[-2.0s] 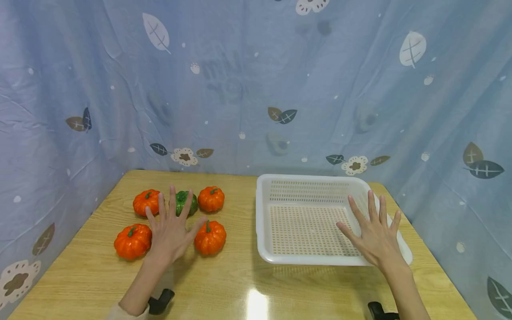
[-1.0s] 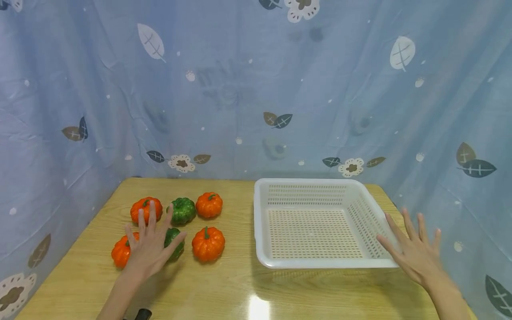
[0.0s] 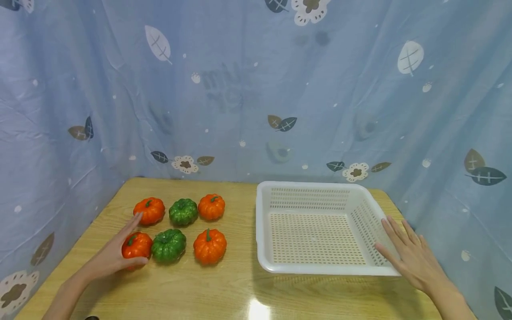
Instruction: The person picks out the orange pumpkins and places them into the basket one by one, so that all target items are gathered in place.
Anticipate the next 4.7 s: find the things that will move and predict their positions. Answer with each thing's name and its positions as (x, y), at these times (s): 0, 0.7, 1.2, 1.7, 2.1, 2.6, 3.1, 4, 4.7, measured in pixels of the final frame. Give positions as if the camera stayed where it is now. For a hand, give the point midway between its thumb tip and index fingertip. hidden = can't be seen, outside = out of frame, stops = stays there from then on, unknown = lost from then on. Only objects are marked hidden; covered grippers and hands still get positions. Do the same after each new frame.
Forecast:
small orange pumpkin: (137, 247) (136, 249) (136, 249) (135, 249) (136, 234) (157, 218) (201, 205) (251, 205) (278, 199)
left hand: (143, 238) (145, 248) (144, 249) (142, 248) (144, 234) (166, 219) (211, 207) (261, 206) (288, 202)

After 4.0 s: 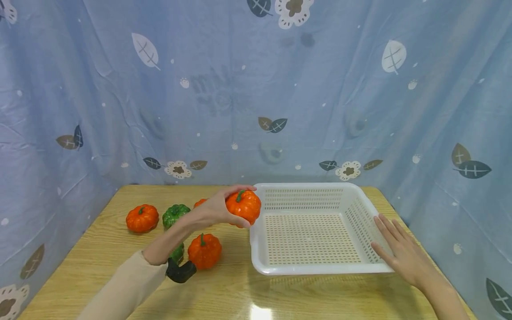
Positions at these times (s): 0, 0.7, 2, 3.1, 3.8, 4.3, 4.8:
small orange pumpkin: (243, 207) (270, 201) (323, 188) (336, 210) (337, 217) stops
left hand: (254, 207) (281, 203) (332, 187) (344, 209) (346, 216) stops

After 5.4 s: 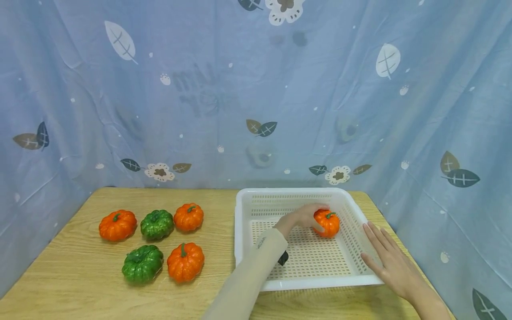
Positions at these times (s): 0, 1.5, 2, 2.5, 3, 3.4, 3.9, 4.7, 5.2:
orange pumpkin with long stem: (186, 262) (186, 262) (186, 262) (186, 262) (186, 262) (186, 262) (186, 266) (193, 289) (193, 289)
left hand: (330, 221) (324, 204) (301, 212) (254, 223) (208, 237) (201, 241) (202, 251) (200, 260) (199, 270)

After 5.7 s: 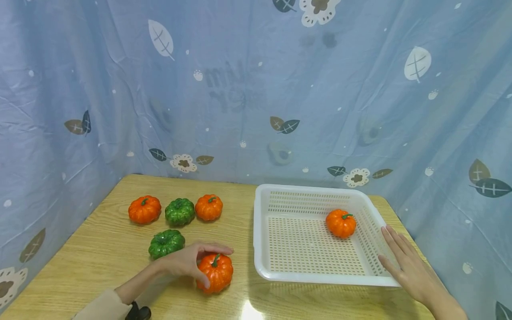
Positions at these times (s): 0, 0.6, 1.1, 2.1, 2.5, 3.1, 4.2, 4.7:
orange pumpkin with long stem: (214, 273) (217, 275) (220, 274) (224, 261) (223, 249) (226, 234) (266, 207) (293, 198)
left hand: (222, 269) (227, 281) (232, 275) (234, 260) (234, 251) (238, 231) (277, 204) (304, 196)

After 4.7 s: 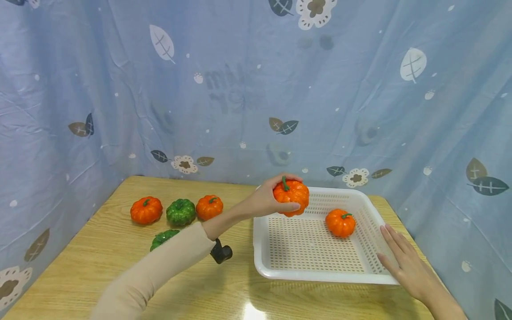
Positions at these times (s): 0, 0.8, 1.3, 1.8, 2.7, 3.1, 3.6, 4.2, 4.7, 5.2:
orange pumpkin with long stem: (291, 197) (330, 197) (353, 204) (361, 218) (361, 241) (362, 250) (359, 259) stops
left hand: (302, 195) (343, 194) (366, 202) (375, 218) (375, 243) (374, 254) (372, 262) (369, 259) (360, 254) (361, 253)

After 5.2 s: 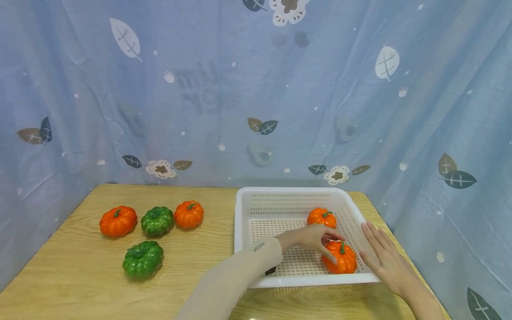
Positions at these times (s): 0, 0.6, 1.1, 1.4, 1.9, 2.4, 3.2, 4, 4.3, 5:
left hand: (344, 252) (345, 230) (318, 211) (283, 212) (224, 215) (161, 216) (110, 214) (107, 210) (116, 214) (123, 214)

